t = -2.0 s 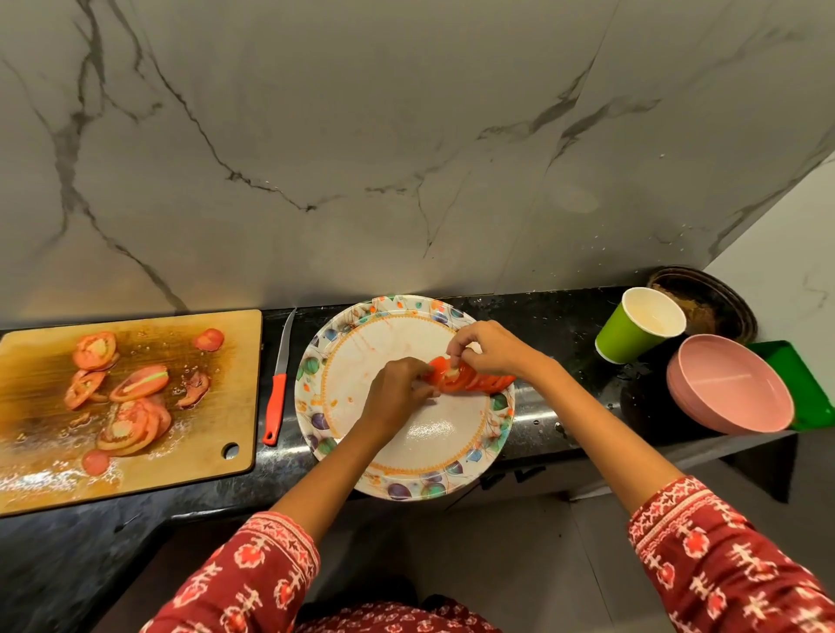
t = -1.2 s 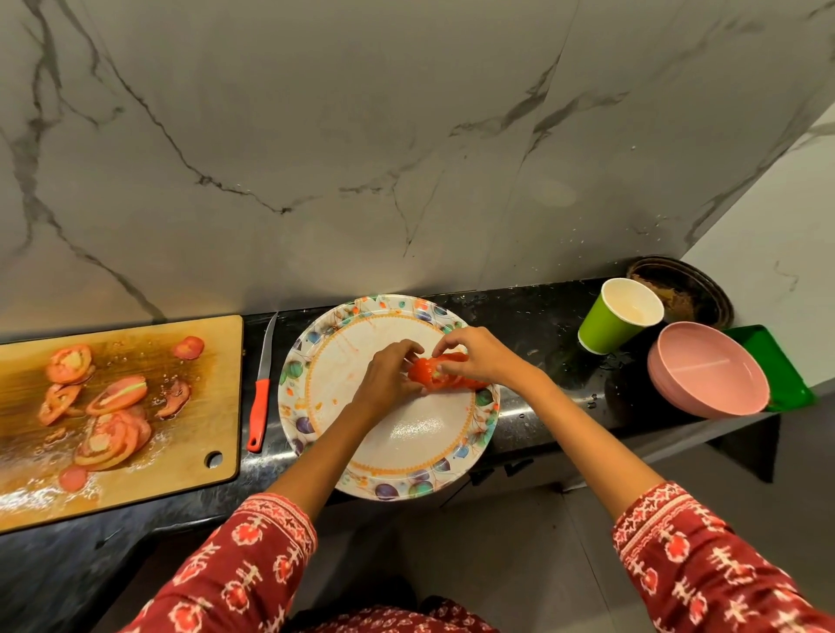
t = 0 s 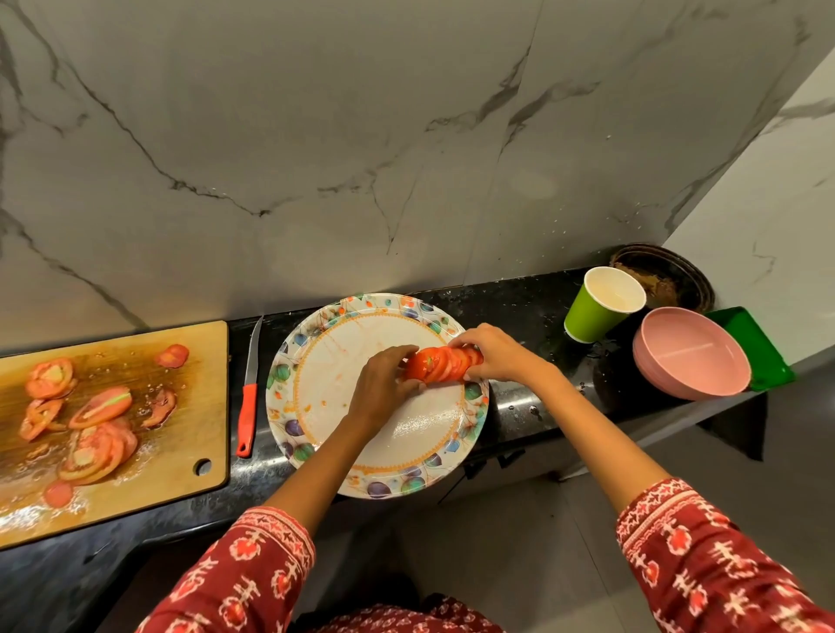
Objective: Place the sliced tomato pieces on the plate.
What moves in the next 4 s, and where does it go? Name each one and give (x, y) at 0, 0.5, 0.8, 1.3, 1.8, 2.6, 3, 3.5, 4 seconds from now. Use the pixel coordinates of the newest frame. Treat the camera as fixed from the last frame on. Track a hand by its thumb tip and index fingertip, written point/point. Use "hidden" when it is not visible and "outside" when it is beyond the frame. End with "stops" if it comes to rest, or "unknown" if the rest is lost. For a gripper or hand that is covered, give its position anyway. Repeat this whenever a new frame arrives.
round tomato end slice: (159, 407) (159, 407) (159, 407) (159, 407) (153, 405) (216, 372) (408, 361) (410, 369) (423, 366)
left hand: (427, 380)/(416, 344) (391, 371)/(382, 344) (274, 386)/(272, 361) (37, 457)/(35, 430) (5, 461)/(9, 433) (111, 411)/(121, 387) (276, 389)/(286, 373) (374, 384)/(378, 366) (420, 387)/(409, 346)
right hand: (461, 375)/(448, 345) (427, 333)/(424, 323) (330, 364)/(324, 352) (144, 418)/(138, 402) (148, 424)/(155, 394) (206, 387)/(225, 381) (402, 350)/(412, 350) (405, 358)/(411, 355) (430, 369)/(421, 345)

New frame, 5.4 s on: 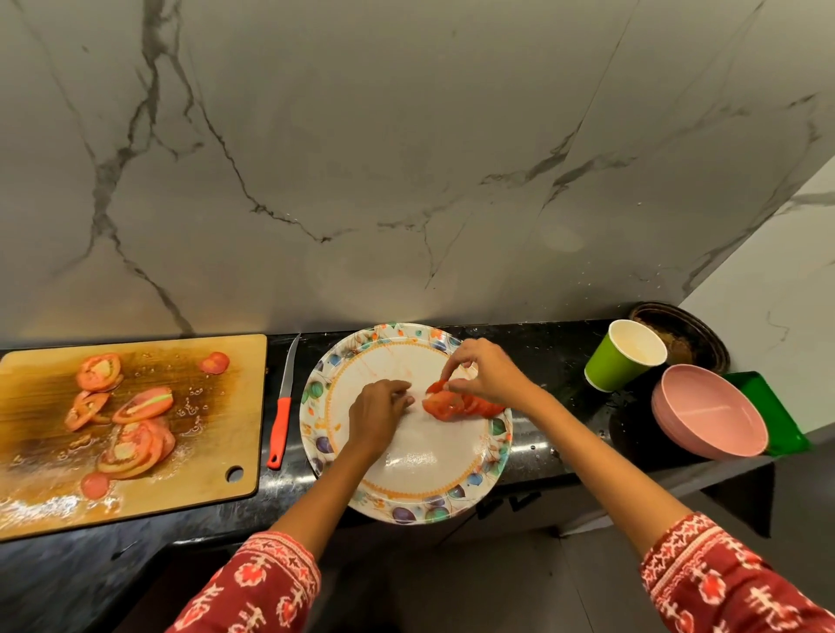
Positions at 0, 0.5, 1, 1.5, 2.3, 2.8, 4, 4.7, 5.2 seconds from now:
overlapping row of tomato slices: (467, 405) (452, 398) (446, 396) (474, 396) stops
round tomato end slice: (441, 395) (434, 416) (423, 412) (417, 411) stops
thick oval tomato slice with pale core: (144, 405) (144, 405) (144, 405) (144, 405) (144, 405) (141, 402) (42, 432) (38, 437) (13, 444)
left hand: (410, 395)/(406, 380) (441, 430)/(420, 385) (434, 413)/(417, 379) (430, 406)/(407, 373) (31, 460)/(30, 435) (34, 435)/(41, 414) (69, 456)/(42, 415) (62, 462)/(32, 420) (43, 463)/(13, 421)
right hand: (446, 380)/(439, 373) (453, 411)/(442, 371) (440, 400)/(441, 372) (444, 353)/(436, 350) (173, 400)/(180, 386) (127, 410)/(164, 389) (145, 439)/(137, 436) (135, 406)/(124, 402) (137, 417)/(138, 408)

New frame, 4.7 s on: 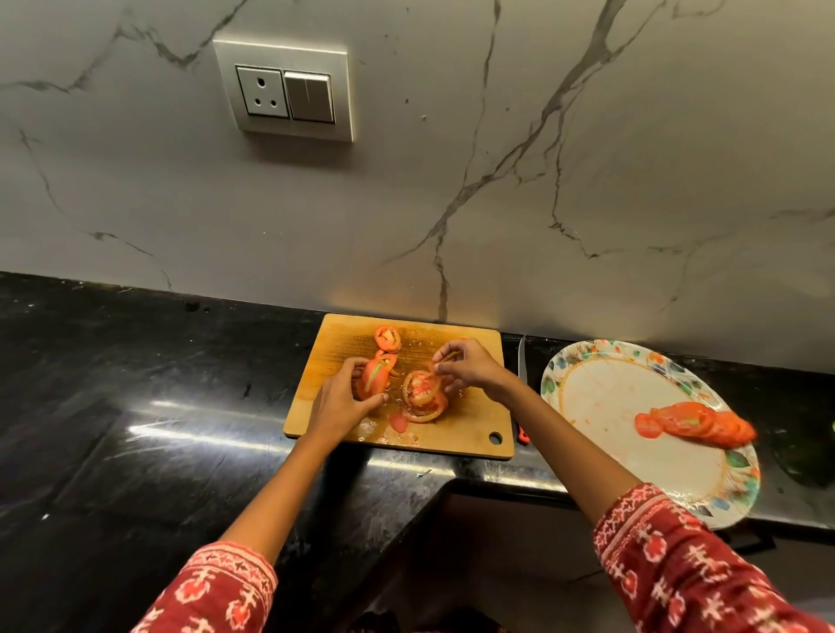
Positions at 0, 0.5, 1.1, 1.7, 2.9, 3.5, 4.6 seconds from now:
round tomato end slice: (647, 424) (647, 424) (647, 424) (647, 424) (647, 424) (656, 415) (681, 413)
thick oval tomato slice with pale core: (376, 376) (361, 377) (372, 367) (530, 379) (588, 397) (576, 398) (623, 410)
thin tomato ring: (424, 389) (416, 387) (415, 360) (635, 379) (655, 411) hidden hidden
left hand: (388, 397)/(369, 363) (376, 395)/(358, 361) (384, 386)/(369, 352) (540, 400)/(531, 362) (602, 418)/(590, 377) (594, 419)/(580, 376) (640, 429)/(629, 386)
right hand: (436, 367)/(435, 362) (418, 378)/(418, 371) (423, 352)/(422, 349) (648, 374)/(648, 369) (645, 399)/(631, 389) (653, 419)/(649, 414) (681, 422)/(672, 383)

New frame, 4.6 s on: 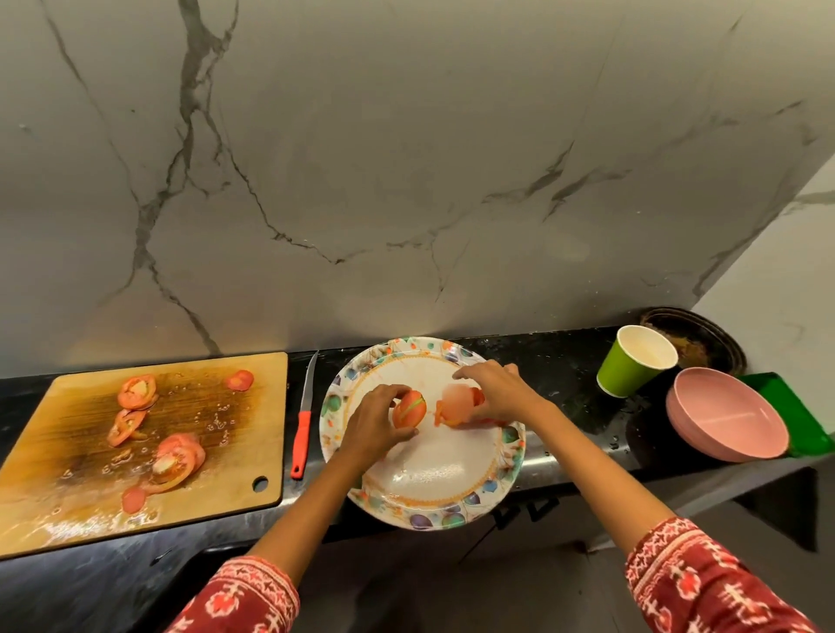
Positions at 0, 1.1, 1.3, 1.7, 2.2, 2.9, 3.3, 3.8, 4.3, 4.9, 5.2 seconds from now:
round tomato end slice: (455, 402) (376, 444) stops
thick oval tomato slice with pale core: (410, 410) (456, 405) (458, 404) (454, 408) (458, 406) (458, 406) (458, 406) (458, 406) (458, 406) (458, 406) hidden
thin tomato slice: (170, 467) (170, 467) (170, 467) (170, 467) (170, 467) (170, 467) (171, 467) (165, 462) (199, 434) (419, 404) (444, 412)
left hand: (419, 428)/(409, 386) (463, 423)/(452, 383) (464, 423)/(455, 384) (458, 432)/(447, 381) (344, 416)/(345, 393) (96, 470)/(100, 447) (91, 475)/(99, 449) (97, 474)/(105, 449) (143, 504)/(140, 474) (138, 508)/(129, 490) (126, 500)/(129, 488)
right hand: (458, 410)/(452, 372) (472, 412)/(468, 388) (469, 419)/(463, 376) (477, 414)/(471, 371) (390, 412)/(391, 388) (178, 458)/(189, 434) (184, 467)/(186, 447) (164, 462)/(174, 445) (211, 437)/(209, 426) (420, 398)/(419, 388) (444, 400)/(446, 392)

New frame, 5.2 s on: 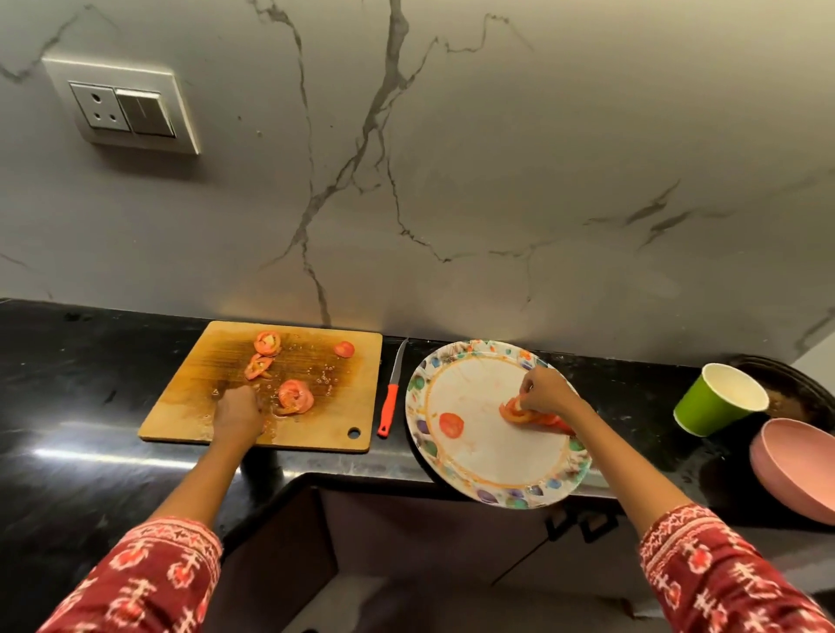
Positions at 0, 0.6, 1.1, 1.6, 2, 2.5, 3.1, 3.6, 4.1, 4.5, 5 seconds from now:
small round tomato piece: (265, 420) (277, 405) (372, 390) (525, 394) (518, 404) (518, 406) (518, 406) (518, 406) (518, 406) (518, 406) hidden
thin floppy tomato slice: (295, 397) (295, 397) (295, 397) (295, 397) (295, 397) (295, 397) (295, 397) (289, 396) (323, 369) (406, 373) (521, 386)
left hand: (253, 423)/(254, 416) (287, 417)/(280, 405) (365, 394)/(369, 384) (480, 424)/(476, 400) (522, 419)/(505, 393) (482, 401)/(476, 381) (249, 382)/(253, 367) (240, 398)/(247, 383) (256, 395)/(263, 379) (331, 391)/(344, 380) (462, 405)/(469, 394)
right hand: (518, 399)/(520, 393) (467, 385)/(466, 378) (373, 390)/(376, 386) (529, 396)/(528, 393) (521, 395)/(519, 396) (508, 379)/(508, 381) (343, 358)/(345, 352) (292, 403)/(294, 384) (324, 364)/(322, 358) (417, 375)/(416, 369) (519, 376)/(525, 375)

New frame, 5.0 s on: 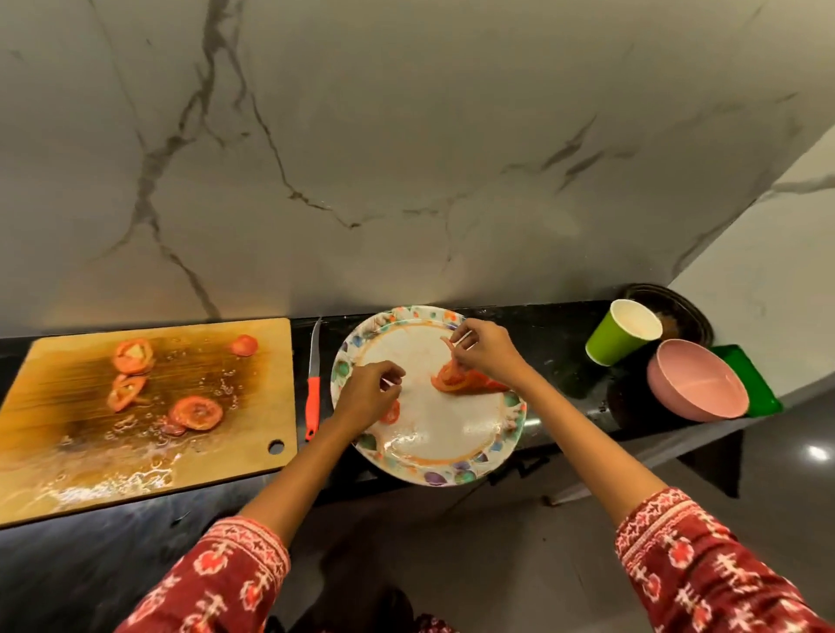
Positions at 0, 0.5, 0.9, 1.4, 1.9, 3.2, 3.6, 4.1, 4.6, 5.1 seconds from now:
thin floppy tomato slice: (454, 356) (453, 375) (447, 378) (447, 378) (447, 378) (447, 378) hidden hidden hidden hidden
round tomato slice: (197, 412) (197, 412) (197, 412) (197, 412) (220, 398) (446, 353) (446, 375) (447, 380) hidden hidden
small thin tomato slice: hidden hidden hidden hidden (182, 413) (348, 381) (392, 377) (423, 361) (446, 375) (444, 377)
left hand: (396, 386)/(401, 371) (429, 388)/(434, 374) (392, 380)/(398, 365) (157, 416)/(155, 386) (171, 420)/(179, 387) (345, 380)/(345, 370) (388, 372)/(386, 364) (412, 361)/(414, 354) (428, 382)/(425, 365) (386, 365)/(389, 347)
right hand: (451, 346)/(456, 342) (459, 357)/(459, 353) (431, 345)/(430, 340) (245, 400)/(245, 390) (219, 395)/(226, 389) (459, 347)/(451, 337) (448, 355)/(442, 353) (430, 363)/(427, 354) (452, 358)/(451, 357) (422, 342)/(426, 341)

